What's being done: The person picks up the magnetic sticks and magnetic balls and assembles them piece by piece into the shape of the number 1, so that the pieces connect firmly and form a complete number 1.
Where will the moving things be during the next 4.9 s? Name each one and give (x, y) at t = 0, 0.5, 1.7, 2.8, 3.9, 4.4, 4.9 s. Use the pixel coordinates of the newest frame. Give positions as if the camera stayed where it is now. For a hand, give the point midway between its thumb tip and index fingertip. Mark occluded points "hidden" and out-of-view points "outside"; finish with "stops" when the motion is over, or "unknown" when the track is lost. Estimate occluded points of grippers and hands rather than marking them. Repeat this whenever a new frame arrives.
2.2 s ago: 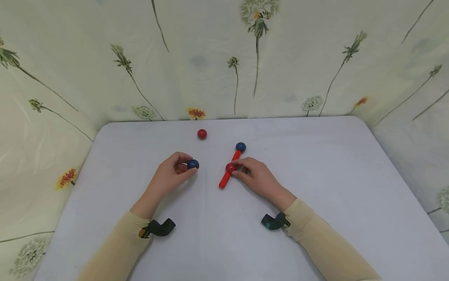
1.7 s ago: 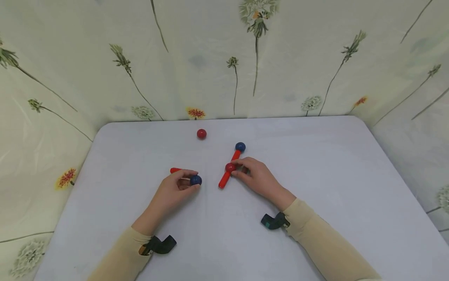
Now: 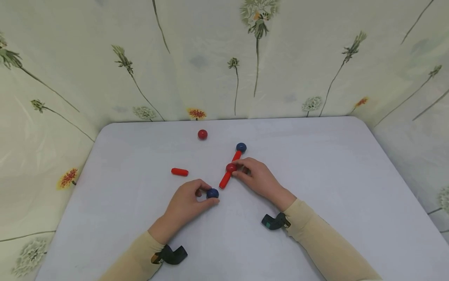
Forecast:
blue magnetic ball: (213, 194) (216, 193) (218, 190) (218, 187) (219, 186) (221, 182) (222, 180)
blue magnetic ball: (241, 148) (241, 148) (241, 148) (243, 145) (244, 144) (244, 141) (245, 138)
red magnetic stick: (237, 156) (237, 156) (237, 156) (238, 154) (239, 153) (240, 150) (241, 147)
red magnetic ball: (231, 168) (231, 168) (231, 167) (232, 165) (233, 164) (234, 160) (235, 158)
red magnetic stick: (225, 180) (225, 180) (225, 180) (226, 176) (227, 175) (228, 171) (229, 169)
left hand: (223, 193) (228, 192) (228, 191) (228, 187) (194, 170) stops
right hand: (241, 168) (242, 169) (242, 169) (243, 165) (243, 164) (245, 161) (246, 158)

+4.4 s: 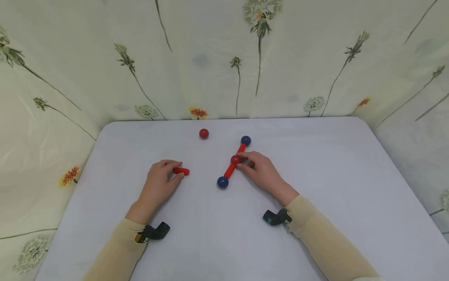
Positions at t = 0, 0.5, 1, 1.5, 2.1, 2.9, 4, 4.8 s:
red magnetic stick: (181, 171) (182, 171) (182, 171) (186, 175) (197, 183) (206, 187) (214, 188) (214, 189)
left hand: (193, 168) (193, 170) (194, 171) (200, 175) (209, 181) (218, 186) (226, 187) (225, 187)

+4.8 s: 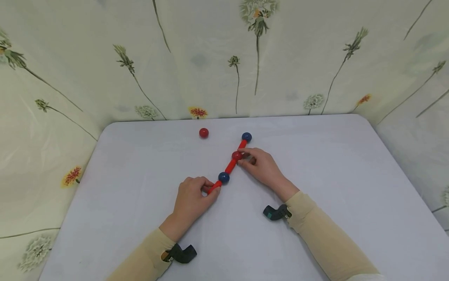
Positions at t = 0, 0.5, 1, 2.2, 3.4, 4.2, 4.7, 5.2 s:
blue magnetic ball: (224, 178) (224, 178) (224, 178) (224, 176) (229, 168) stops
red magnetic stick: (214, 187) (215, 186) (215, 186) (216, 185) (222, 179) stops
blue magnetic ball: (246, 137) (246, 137) (246, 137) (246, 137) (247, 129) stops
red magnetic ball: (236, 156) (237, 156) (237, 156) (237, 156) (240, 147) stops
red magnetic stick: (231, 166) (231, 166) (231, 166) (231, 166) (235, 156) stops
right hand: (247, 156) (247, 159) (239, 170) (234, 176) (239, 168) stops

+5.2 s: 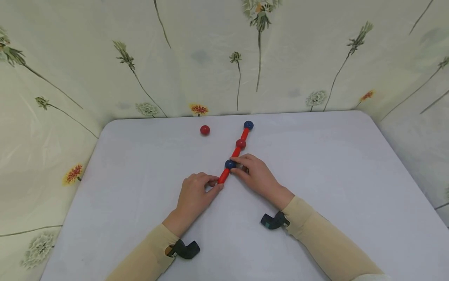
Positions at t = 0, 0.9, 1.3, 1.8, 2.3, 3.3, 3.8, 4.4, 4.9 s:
red magnetic ball: (205, 130) (205, 130) (205, 130) (204, 133) (198, 147) (201, 183) (208, 189) (213, 191) (214, 190)
left hand: (229, 181) (210, 134) (217, 131) (216, 133) (210, 147) (213, 182) (219, 188) (224, 190) (226, 188)

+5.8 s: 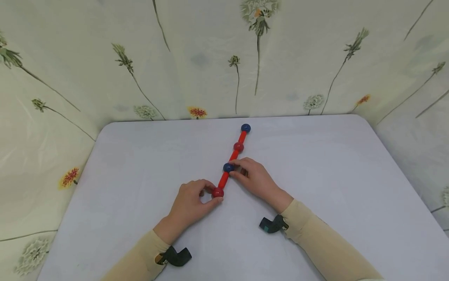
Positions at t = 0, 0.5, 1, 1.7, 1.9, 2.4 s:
blue magnetic ball: (228, 168) (229, 169) (229, 173) (225, 181) stops
red magnetic stick: (223, 180) (223, 180) (225, 187) (225, 196) stops
red magnetic ball: (217, 193) (218, 194) (222, 201) (226, 211) stops
blue magnetic ball: (246, 128) (246, 128) (241, 131) (222, 135) stops
red magnetic stick: (242, 137) (242, 137) (239, 140) (223, 144) stops
red magnetic ball: (239, 147) (239, 147) (236, 151) (223, 156) stops
red magnetic stick: (234, 156) (234, 156) (233, 162) (224, 168) stops
left hand: (227, 192) (228, 193) (231, 200) (234, 209) stops
right hand: (238, 168) (246, 157) (247, 146) (235, 154) stops

